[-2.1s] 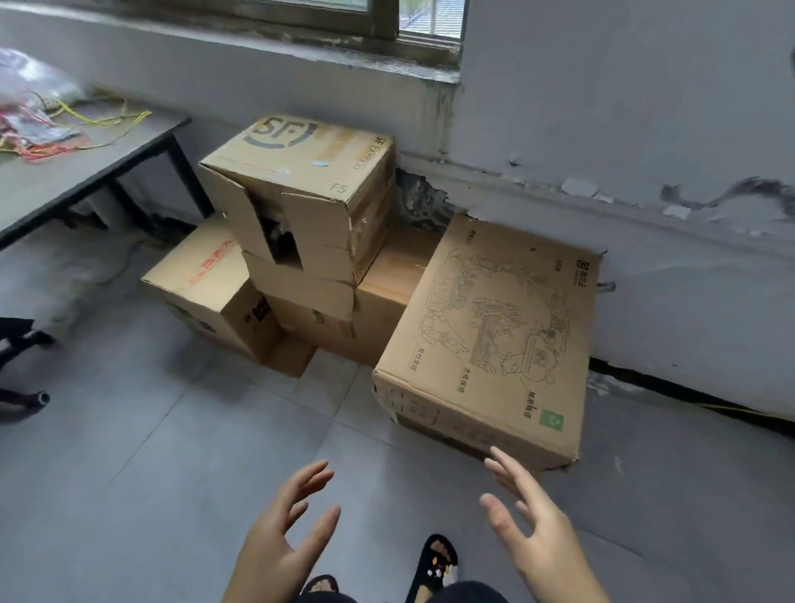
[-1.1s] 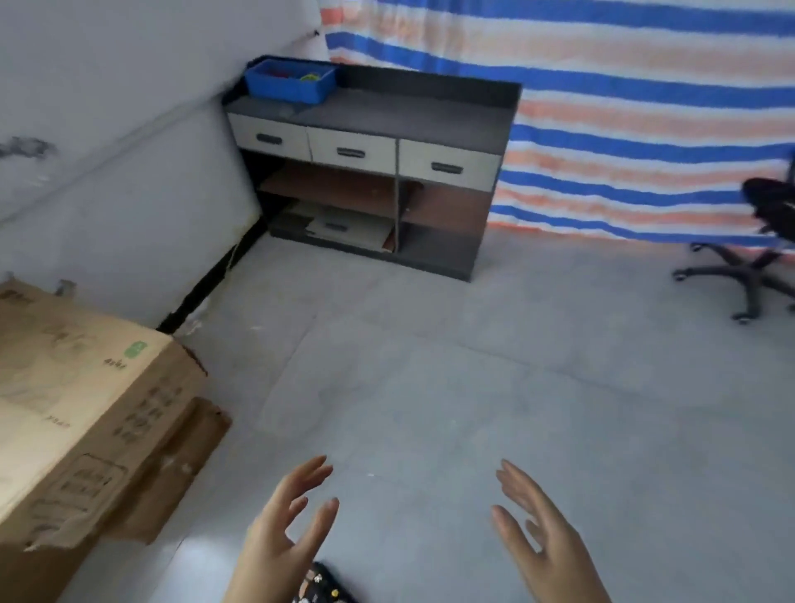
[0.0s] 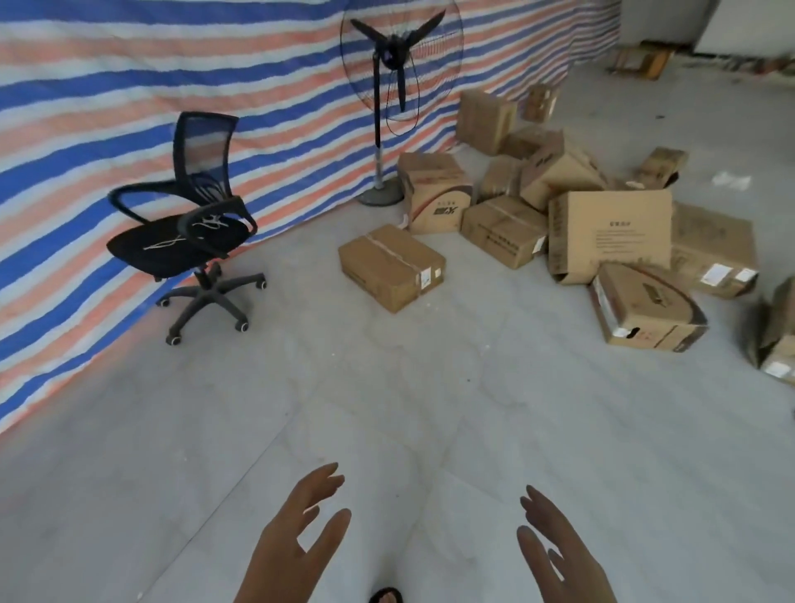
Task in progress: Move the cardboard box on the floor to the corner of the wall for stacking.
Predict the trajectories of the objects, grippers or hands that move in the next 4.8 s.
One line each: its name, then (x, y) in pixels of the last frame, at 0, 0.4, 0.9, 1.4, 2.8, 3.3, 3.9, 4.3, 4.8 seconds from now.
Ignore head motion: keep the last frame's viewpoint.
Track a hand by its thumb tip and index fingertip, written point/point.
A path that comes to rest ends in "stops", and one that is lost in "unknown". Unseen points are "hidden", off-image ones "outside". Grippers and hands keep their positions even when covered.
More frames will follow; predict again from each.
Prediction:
plain taped cardboard box: (391, 266) (391, 266) (391, 266) (391, 266) (388, 260) (395, 226) (395, 171) (409, 171) (478, 230)
left hand: (353, 530)/(339, 465) (385, 350)/(381, 318) (446, 215)/(437, 199) (426, 158)/(424, 148) (389, 279)/(389, 284) (379, 230)/(381, 236) (412, 155)/(413, 162) (473, 153)/(471, 162) (588, 210)/(580, 227)
right hand: (507, 541)/(527, 492) (489, 351)/(497, 324) (513, 217)/(517, 192) (486, 151)/(486, 149) (434, 252)/(434, 257) (419, 192)/(417, 195) (420, 128)/(417, 133) (413, 117)/(408, 123) (447, 154)/(436, 165)

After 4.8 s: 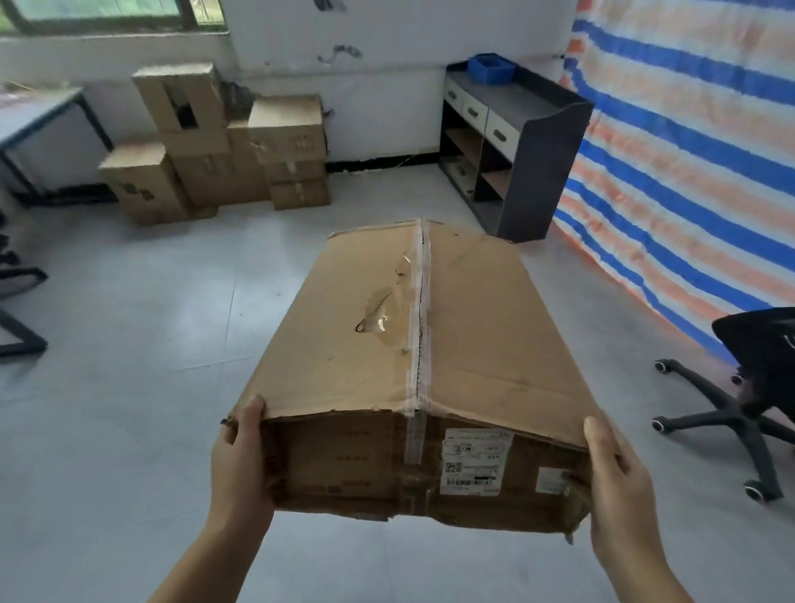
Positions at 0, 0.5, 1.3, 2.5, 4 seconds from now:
plain taped cardboard box: (415, 370) (307, 265) (270, 134) (263, 68) (271, 64)
left hand: (254, 395)/(265, 398) (176, 286)/(188, 295) (197, 136)/(203, 146) (222, 67)/(225, 71) (244, 71)/(241, 72)
right hand: (596, 414)/(587, 400) (420, 259)/(425, 263) (334, 125)/(342, 132) (301, 58)/(305, 61) (295, 71)/(304, 72)

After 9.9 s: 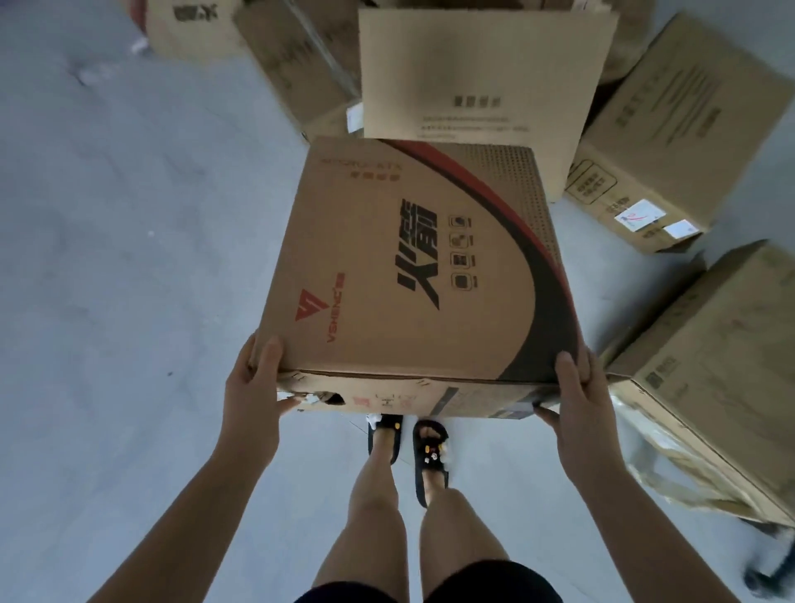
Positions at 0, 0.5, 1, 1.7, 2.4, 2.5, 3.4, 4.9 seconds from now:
cardboard box with red and black arc: (422, 274) (139, 424) outside hidden hidden hidden hidden hidden
left hand: (272, 340)/(278, 323) outside outside unknown
right hand: (560, 352)/(562, 332) (396, 501)/(393, 440) outside unknown

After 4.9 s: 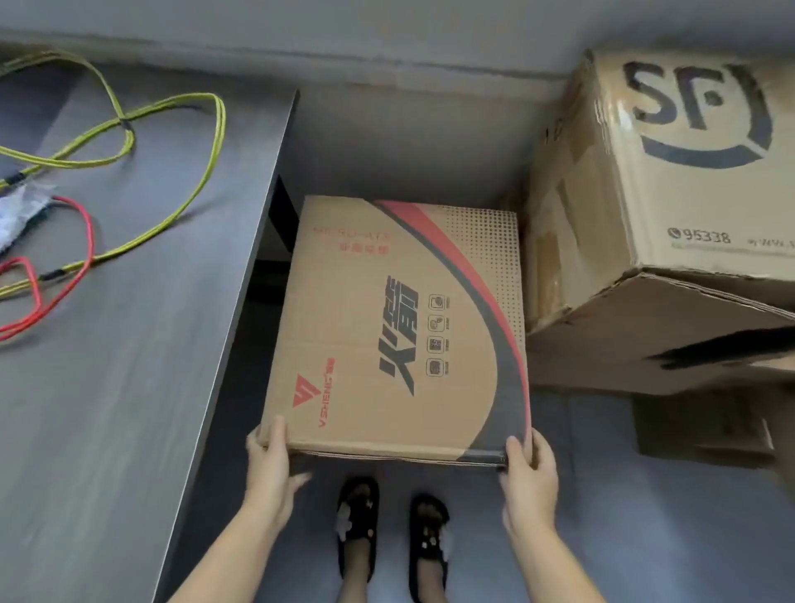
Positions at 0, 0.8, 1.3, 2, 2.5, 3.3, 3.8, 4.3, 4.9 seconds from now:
cardboard box with red and black arc: (404, 329) (403, 262) (403, 262) hidden hidden hidden hidden hidden hidden
left hand: (277, 413)/(269, 413) (312, 337)/(285, 332) outside unknown
right hand: (510, 437)/(524, 423) (526, 371)/(539, 353) unknown

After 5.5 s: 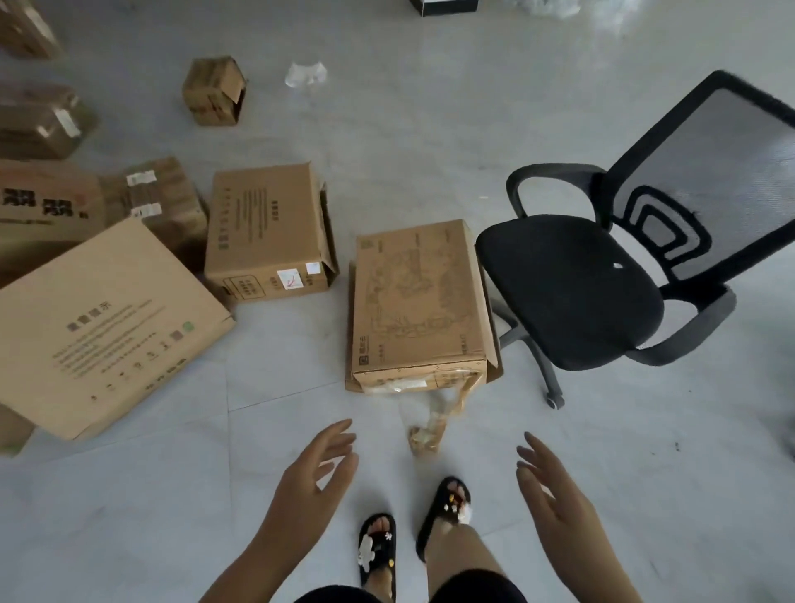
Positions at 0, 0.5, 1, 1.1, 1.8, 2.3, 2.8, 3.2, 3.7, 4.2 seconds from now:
illustrated cardboard box with loose tape: (420, 305) (420, 305) (418, 301) (419, 301) (383, 323) (307, 349) outside hidden hidden hidden
left hand: (357, 454)/(354, 427) (372, 350)/(369, 347) (354, 357)/(356, 362) (355, 355)/(357, 359) (300, 364)/(301, 366) (266, 562)/(276, 546) outside unknown
right hand: (515, 473)/(517, 437) (483, 337)/(486, 337) (468, 340)/(478, 336) (466, 335)/(474, 336) (483, 316)/(478, 318) (467, 284)/(453, 283) (328, 496)/(314, 511) outside unknown

